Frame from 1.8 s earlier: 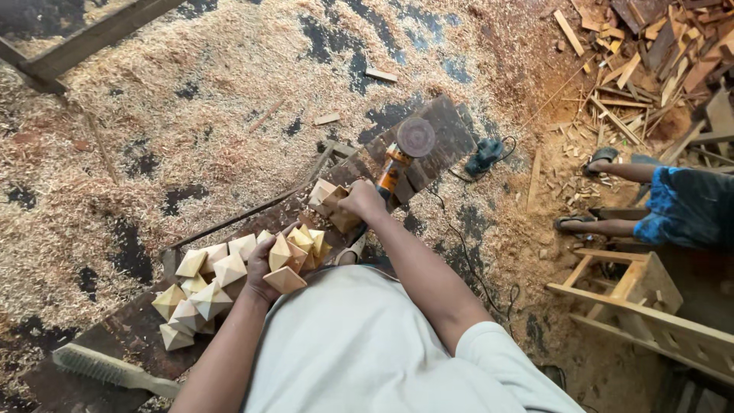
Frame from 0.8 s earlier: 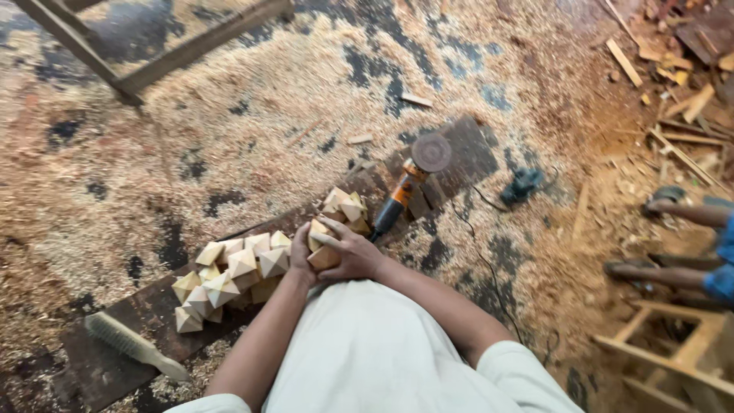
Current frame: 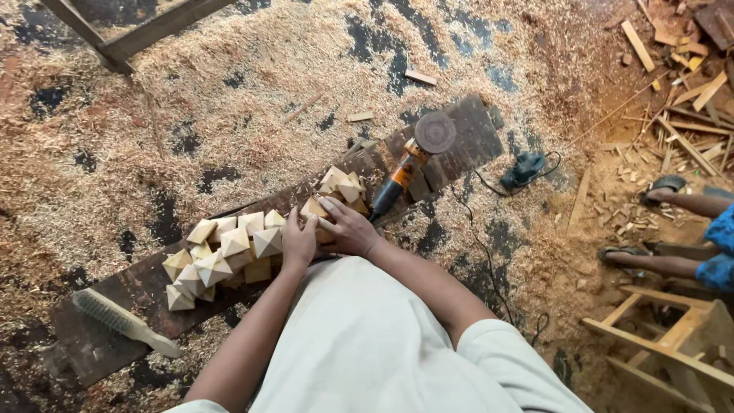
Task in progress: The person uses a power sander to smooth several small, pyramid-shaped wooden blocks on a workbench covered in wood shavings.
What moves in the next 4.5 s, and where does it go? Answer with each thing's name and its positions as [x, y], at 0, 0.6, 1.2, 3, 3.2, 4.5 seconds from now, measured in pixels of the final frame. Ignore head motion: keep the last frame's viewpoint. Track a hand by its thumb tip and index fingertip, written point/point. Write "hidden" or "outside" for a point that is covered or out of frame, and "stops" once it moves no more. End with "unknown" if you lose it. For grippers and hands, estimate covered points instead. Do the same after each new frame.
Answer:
orange angle grinder with sanding disc: [405, 170] [405, 170] [405, 170] [405, 170] [405, 170] [440, 213]
bunch of wooden pyramid blocks: [318, 220] [321, 210] [322, 209] [327, 212] stops
left hand: [313, 217]/[297, 206] [315, 196]/[308, 173] [321, 193]/[314, 169] [325, 184]/[316, 164] [326, 185]/[316, 167] [318, 250]/[328, 196]
right hand: [318, 251]/[314, 216] [307, 239]/[318, 202] [316, 234]/[331, 194] outside [486, 215]/[482, 226] [427, 217]/[436, 202]

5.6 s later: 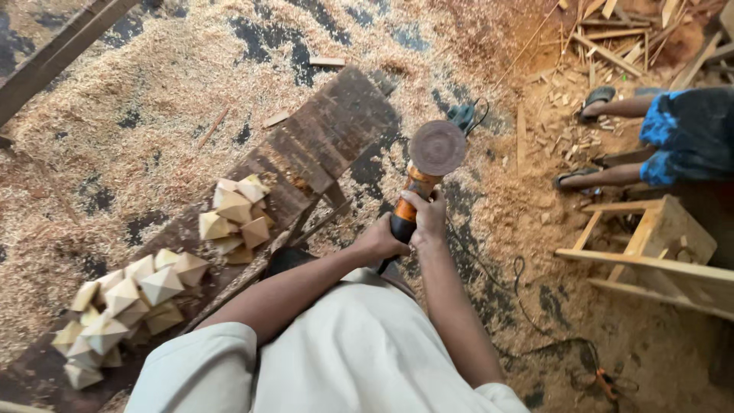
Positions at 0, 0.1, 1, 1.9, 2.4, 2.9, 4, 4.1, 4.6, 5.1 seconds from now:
orange angle grinder with sanding disc: [416, 193] [437, 190] [475, 194] [450, 199] [435, 200] [414, 211] [380, 217] stops
wooden pyramid block: [214, 225] [214, 225] [214, 225] [214, 225] [230, 226] [305, 183] [350, 161] stops
left hand: [406, 255]/[394, 229] [431, 252]/[429, 230] [447, 249]/[449, 223] [219, 259]/[197, 242] [246, 241]/[214, 207] [304, 204]/[301, 169] [341, 174]/[349, 149] stops
right hand: [406, 193]/[416, 184] [434, 190]/[435, 182] [480, 179]/[467, 175] [449, 189]/[447, 183] [438, 186]/[437, 182] [412, 199]/[410, 196] [383, 197]/[370, 205] stops

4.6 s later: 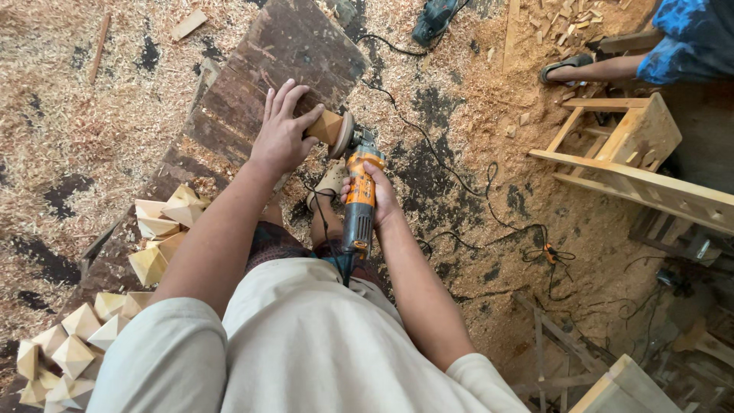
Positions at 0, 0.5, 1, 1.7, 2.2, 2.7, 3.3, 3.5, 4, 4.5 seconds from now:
wooden pyramid block: [325, 127] [324, 126] [312, 124] [321, 135] [321, 136] [311, 136] [313, 136] [317, 138] stops
left hand: [313, 143]/[322, 109] [311, 141]/[321, 108] [313, 145]/[297, 111] [304, 149]/[318, 117] [304, 150]/[315, 119] [289, 147]/[321, 106] [303, 153]/[302, 118] [300, 150]/[308, 120] stops
right hand: [365, 163]/[347, 168] [363, 162]/[346, 168] [377, 171]/[361, 176] [361, 170]/[346, 176] [361, 167]/[346, 173] [365, 174]/[351, 179] [364, 177]/[350, 180] [358, 175]/[344, 178] stops

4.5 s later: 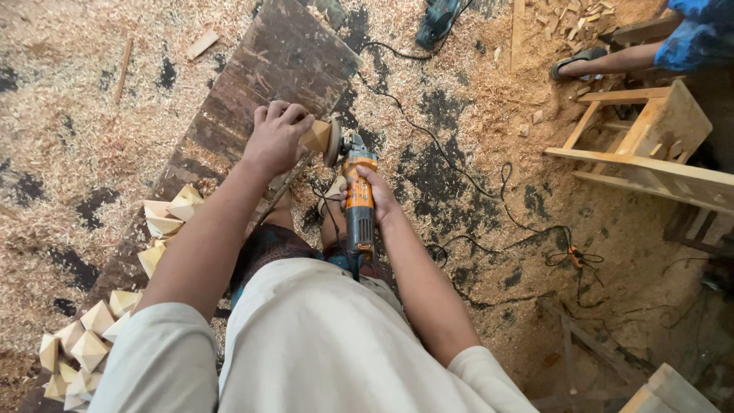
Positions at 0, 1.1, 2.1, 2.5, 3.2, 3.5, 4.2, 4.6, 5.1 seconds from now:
orange angle grinder with sanding disc: [359, 189] [359, 189] [369, 186] [368, 183] [362, 181] [371, 180] [365, 180] [379, 180] [370, 183]
wooden pyramid block: [317, 137] [314, 140] [313, 137] [315, 133] [313, 133] [314, 133] [315, 134] [302, 125] [310, 134]
left hand: [300, 151]/[309, 119] [300, 154]/[308, 124] [301, 152]/[304, 118] [305, 152]/[303, 116] [305, 151]/[305, 117] [304, 151]/[303, 117] [303, 152]/[303, 119] [306, 144]/[281, 103] [300, 152]/[299, 117]
right hand: [358, 168]/[345, 173] [356, 170]/[344, 175] [362, 179]/[351, 173] [354, 188]/[355, 175] [348, 182]/[347, 173] [357, 181]/[359, 170] [350, 181]/[350, 173] [365, 181]/[365, 172] [355, 186]/[356, 174]

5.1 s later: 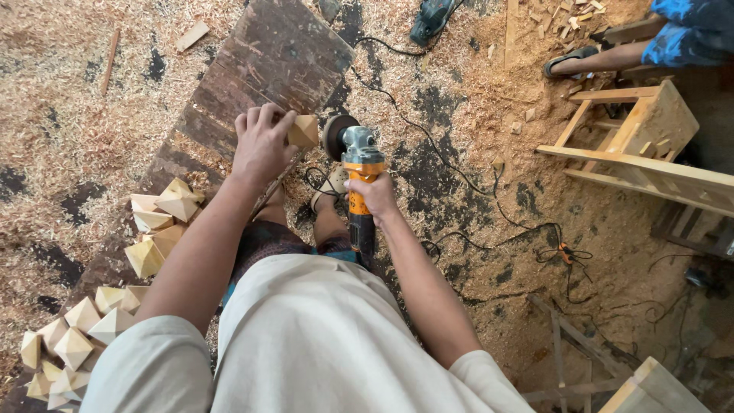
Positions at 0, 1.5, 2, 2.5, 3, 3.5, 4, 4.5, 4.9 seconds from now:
orange angle grinder with sanding disc: [362, 182] [363, 184] [347, 182] [360, 181] [343, 181] [363, 183] [368, 185] [346, 182] [359, 180]
right hand: [347, 184]/[348, 173] [348, 185]/[349, 175] [333, 189]/[334, 179] [344, 184]/[347, 176] [331, 187]/[331, 179] [349, 186]/[351, 176] [353, 187]/[357, 179] [334, 189]/[334, 180] [344, 182]/[346, 172]

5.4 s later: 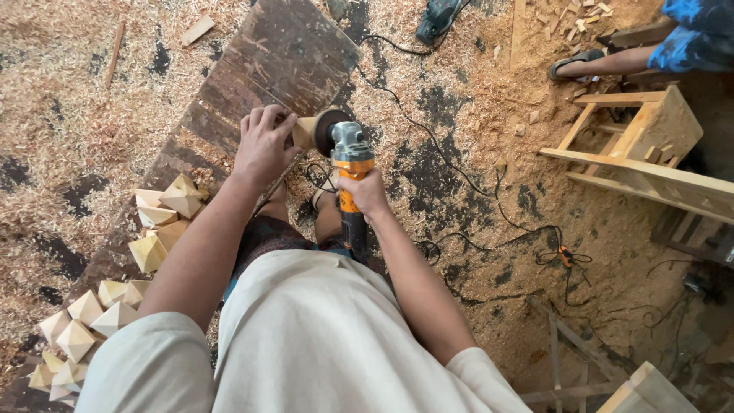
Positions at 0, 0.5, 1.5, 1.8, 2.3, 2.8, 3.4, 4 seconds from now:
orange angle grinder with sanding disc: [352, 178] [380, 179] [324, 156] [310, 158] [325, 163] [328, 169] [329, 167] [312, 149]
wooden pyramid block: [304, 132] [299, 127] [59, 350] [57, 369] [37, 373] [37, 373] hidden hidden
wooden pyramid block: hidden hidden [129, 246] [129, 246] [130, 245] [150, 189] [255, 88] [263, 95]
left hand: [297, 153]/[294, 117] [296, 147]/[296, 99] [84, 326]/[36, 352] [91, 346]/[28, 377] [127, 268]/[80, 244] [147, 210]/[117, 178] [245, 115]/[242, 64] [245, 112]/[241, 72]
right hand: [338, 181]/[338, 173] [365, 181]/[368, 171] [311, 165]/[310, 149] [299, 170]/[297, 155] [310, 176]/[312, 157] [315, 177]/[317, 162] [313, 169]/[316, 156] [296, 151]/[297, 142]

